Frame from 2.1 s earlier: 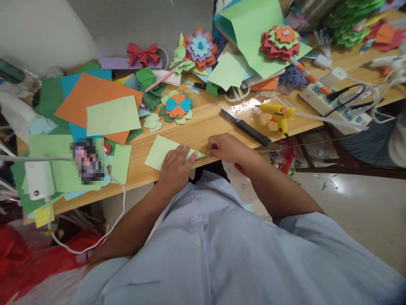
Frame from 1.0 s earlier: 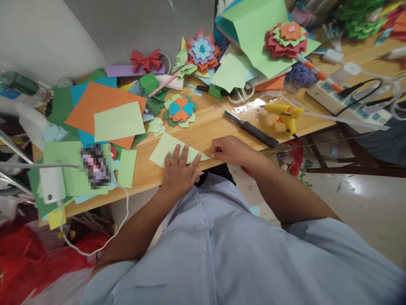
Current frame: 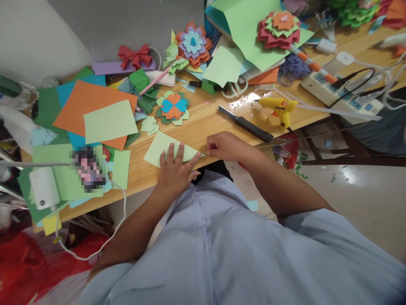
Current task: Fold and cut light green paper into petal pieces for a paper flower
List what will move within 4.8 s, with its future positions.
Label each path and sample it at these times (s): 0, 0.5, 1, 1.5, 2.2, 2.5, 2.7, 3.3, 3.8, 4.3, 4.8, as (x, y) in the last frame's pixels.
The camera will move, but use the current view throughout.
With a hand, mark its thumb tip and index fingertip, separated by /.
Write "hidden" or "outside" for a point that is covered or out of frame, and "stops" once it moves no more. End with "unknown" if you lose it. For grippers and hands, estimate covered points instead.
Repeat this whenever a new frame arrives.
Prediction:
right hand: (209, 152)/(211, 153) (210, 152)/(211, 152) (210, 152)/(211, 152) (210, 152)/(211, 153) (210, 152)/(211, 153) (211, 160)/(204, 154) (209, 165)/(201, 156) stops

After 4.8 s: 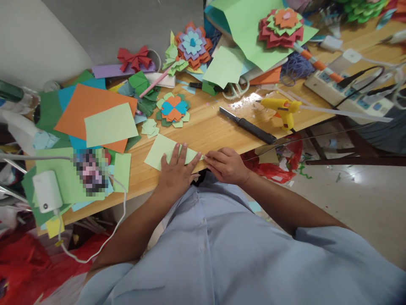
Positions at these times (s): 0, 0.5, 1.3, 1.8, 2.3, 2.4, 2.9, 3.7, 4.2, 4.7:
left hand: (196, 174)/(200, 154) (196, 174)/(200, 154) (196, 174)/(200, 154) (197, 174)/(200, 154) (196, 174)/(200, 154) (196, 174)/(200, 154) (202, 180)/(201, 157) (200, 182)/(197, 160) (194, 183)/(189, 163) (181, 187)/(173, 170)

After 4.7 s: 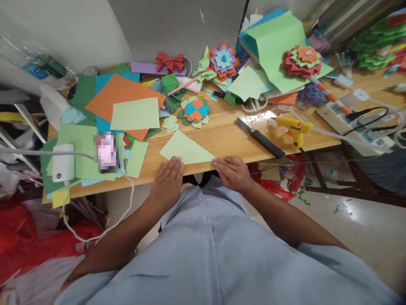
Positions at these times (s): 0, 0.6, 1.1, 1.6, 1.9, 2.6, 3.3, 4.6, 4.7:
folded light green paper sheet: (183, 149) (184, 151) (182, 149) (183, 151) (184, 151) (186, 155) (204, 171) (198, 156) (198, 156)
small green paper strip: (136, 158) (136, 158) (136, 158) (136, 158) (136, 158) (136, 158) (136, 158) (162, 172) (161, 171)
left hand: (189, 182)/(184, 165) (196, 179)/(191, 160) (198, 179)/(198, 162) (187, 181)/(182, 164) (186, 181)/(183, 165) (185, 181)/(183, 168) (193, 168)/(198, 163) (159, 190)/(164, 174) (157, 189)/(162, 172)
right hand: (219, 171)/(210, 164) (218, 170)/(211, 165) (201, 177)/(195, 163) (200, 175)/(195, 161) (190, 178)/(185, 161) (217, 172)/(210, 163) (216, 190)/(200, 193) (200, 177)/(192, 163) (204, 173)/(198, 159)

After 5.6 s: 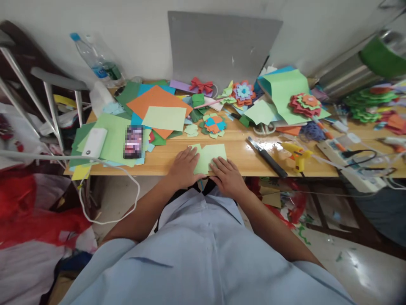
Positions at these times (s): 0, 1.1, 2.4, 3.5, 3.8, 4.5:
right hand: (212, 177)/(208, 165) (214, 174)/(208, 166) (214, 173)/(209, 165) (214, 174)/(209, 165) (215, 174)/(209, 165) (218, 172)/(212, 163)

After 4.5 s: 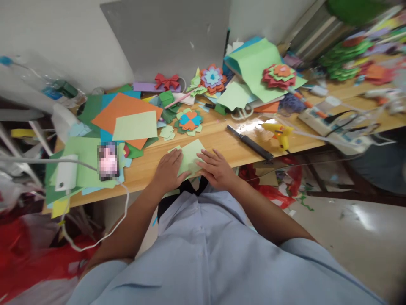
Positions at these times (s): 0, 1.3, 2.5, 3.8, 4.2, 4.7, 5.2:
black utility knife: (251, 144) (197, 163) (193, 168) stops
right hand: (202, 172)/(194, 164) (201, 171)/(200, 156) (197, 175)/(194, 160) stops

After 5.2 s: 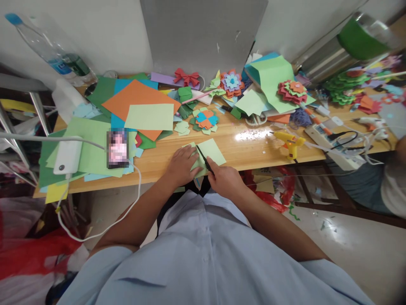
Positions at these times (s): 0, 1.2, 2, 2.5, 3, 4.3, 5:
black utility knife: (208, 165) (207, 167) (210, 172) (211, 175) (213, 177) (217, 184) (218, 188)
right hand: (210, 173)/(209, 156) (211, 176)/(208, 159) (212, 180)/(210, 164) (215, 183)/(212, 166) (216, 186)/(213, 169) (220, 193)/(216, 176) (223, 197)/(218, 180)

